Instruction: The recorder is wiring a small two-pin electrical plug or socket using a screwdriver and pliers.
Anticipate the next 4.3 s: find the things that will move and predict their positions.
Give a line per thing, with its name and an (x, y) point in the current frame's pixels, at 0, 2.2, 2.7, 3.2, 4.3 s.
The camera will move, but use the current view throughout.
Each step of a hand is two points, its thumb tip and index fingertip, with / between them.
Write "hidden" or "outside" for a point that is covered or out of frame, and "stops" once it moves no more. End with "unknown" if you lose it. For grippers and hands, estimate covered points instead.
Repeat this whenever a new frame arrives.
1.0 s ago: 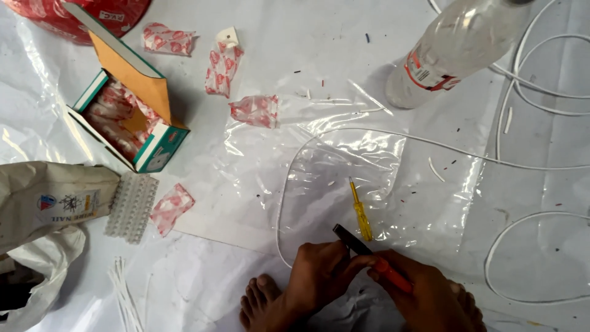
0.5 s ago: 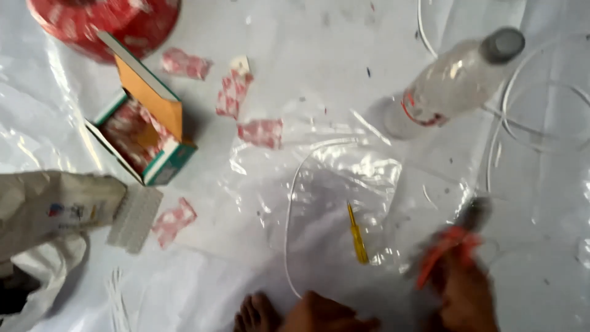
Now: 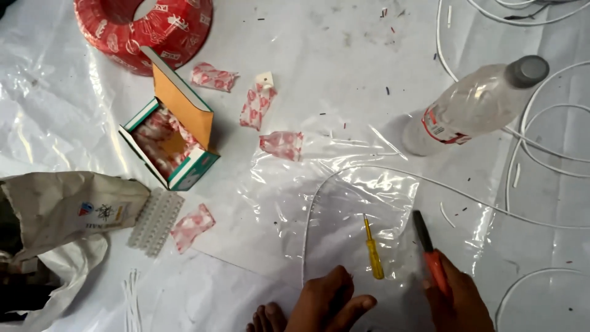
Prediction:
red-handled pliers: (431, 254) (413, 264) stops
yellow screwdriver: (372, 249) hidden (372, 264) (383, 258) (364, 278)
white plug cover with red logo: (265, 81) (333, 238) (338, 247) (332, 263) (340, 255)
left hand: (370, 296)/(339, 297) (331, 248)/(330, 235) (341, 261)/(337, 248) (358, 280)/(328, 257) (343, 266)/(333, 251)

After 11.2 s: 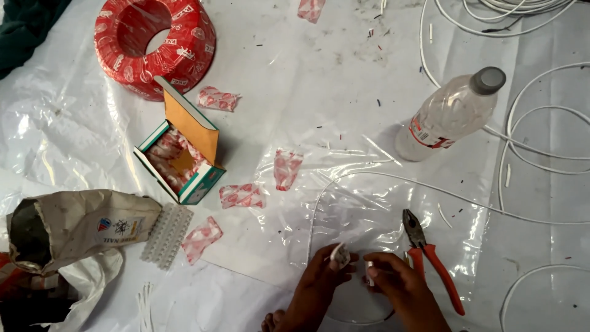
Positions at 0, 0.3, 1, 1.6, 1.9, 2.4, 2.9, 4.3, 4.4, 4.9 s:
plain white plug shell half: (338, 255) (340, 258) (336, 257) (350, 265) (350, 268) (351, 273) (352, 273) (366, 286) stops
two-pin plug insert: (343, 259) (342, 260) (338, 261) (353, 268) (354, 271) (355, 275) (356, 276) (370, 286) stops
left hand: (336, 259)/(345, 248) (327, 256)/(347, 254) (337, 257)/(347, 258) (357, 273)/(358, 265) (355, 273)/(358, 267) (355, 275)/(361, 273) (356, 276)/(359, 275) (362, 288)/(368, 282) stops
right hand: (374, 269)/(368, 262) (373, 267)/(366, 259) (378, 265)/(382, 246) (366, 274)/(360, 259) (369, 272)/(360, 261) (370, 273)/(359, 265) (368, 278)/(361, 267) (376, 281)/(368, 272) (374, 282)/(368, 269) (370, 281)/(369, 267)

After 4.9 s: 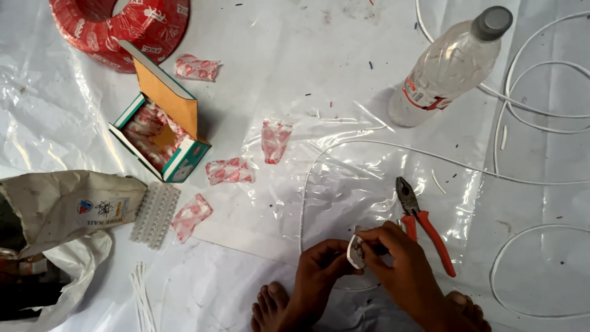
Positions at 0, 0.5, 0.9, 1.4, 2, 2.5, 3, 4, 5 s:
yellow screwdriver: (399, 227) (399, 227) (399, 227) (399, 227) (399, 227) (399, 227) (399, 227) (400, 255) (407, 269)
left hand: (352, 257)/(357, 249) (356, 253)/(364, 237) (352, 248)/(355, 227) (356, 261)/(350, 232) (354, 255)/(355, 237) (349, 252)/(351, 235) (353, 256)/(353, 242) (351, 251)/(350, 237) (352, 257)/(356, 242)
right hand: (361, 250)/(360, 236) (365, 247)/(362, 229) (366, 243)/(366, 232) (369, 242)/(368, 234) (363, 247)/(360, 242) (391, 256)/(388, 237) (369, 258)/(367, 242) (399, 268)/(416, 250) (411, 281)/(401, 258)

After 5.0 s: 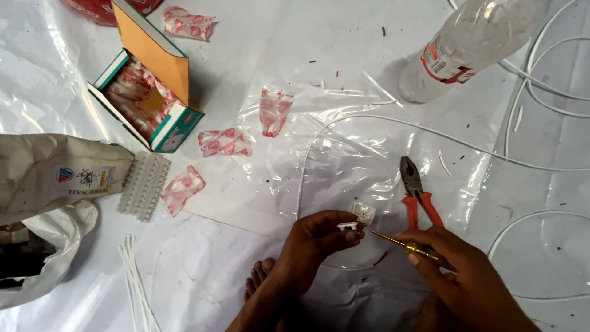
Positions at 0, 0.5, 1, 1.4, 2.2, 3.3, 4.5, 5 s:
yellow screwdriver: (407, 247) (399, 249) (398, 246) (395, 247) (395, 242) (387, 219) (371, 210) (376, 217)
two-pin plug insert: (348, 226) (350, 234) (352, 235) (349, 234) (349, 236) (349, 223) (357, 235) (342, 214)
left hand: (351, 235)/(355, 219) (354, 243)/(358, 226) (353, 243)/(359, 228) (352, 242)/(357, 230) (353, 243)/(355, 228) (341, 217)/(347, 218) (351, 227)/(347, 238) (342, 216)/(347, 209)
right hand: (411, 259)/(401, 236) (407, 263)/(395, 243) (406, 260)/(393, 241) (400, 257)/(395, 234) (399, 252)/(398, 231) (380, 231)/(380, 225) (365, 225)/(359, 217) (388, 236)/(374, 219)

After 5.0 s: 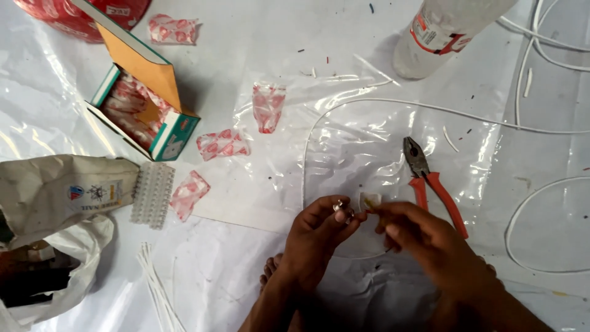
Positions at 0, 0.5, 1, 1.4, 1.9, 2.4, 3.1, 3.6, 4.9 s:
yellow screwdriver: (378, 210) (380, 233) (384, 230) (385, 231) (393, 237) (398, 237) (397, 239) (397, 237) (390, 233)
two-pin plug insert: (342, 210) (338, 219) (338, 219) (337, 223) (342, 229) (343, 228) (345, 232) (344, 230) (337, 224)
left hand: (342, 212)/(347, 204) (346, 227)/(341, 212) (346, 227)/(341, 212) (345, 230)/(345, 218) (348, 235)/(351, 229) (348, 233)/(351, 224) (349, 236)/(352, 231) (349, 237)/(352, 228) (345, 231)/(346, 217)
right hand: (392, 229)/(378, 212) (396, 251)/(379, 228) (398, 249)/(382, 220) (398, 249)/(386, 223) (401, 250)/(387, 231) (404, 251)/(390, 229) (406, 252)/(388, 228) (406, 248)/(389, 228) (403, 247)/(385, 225)

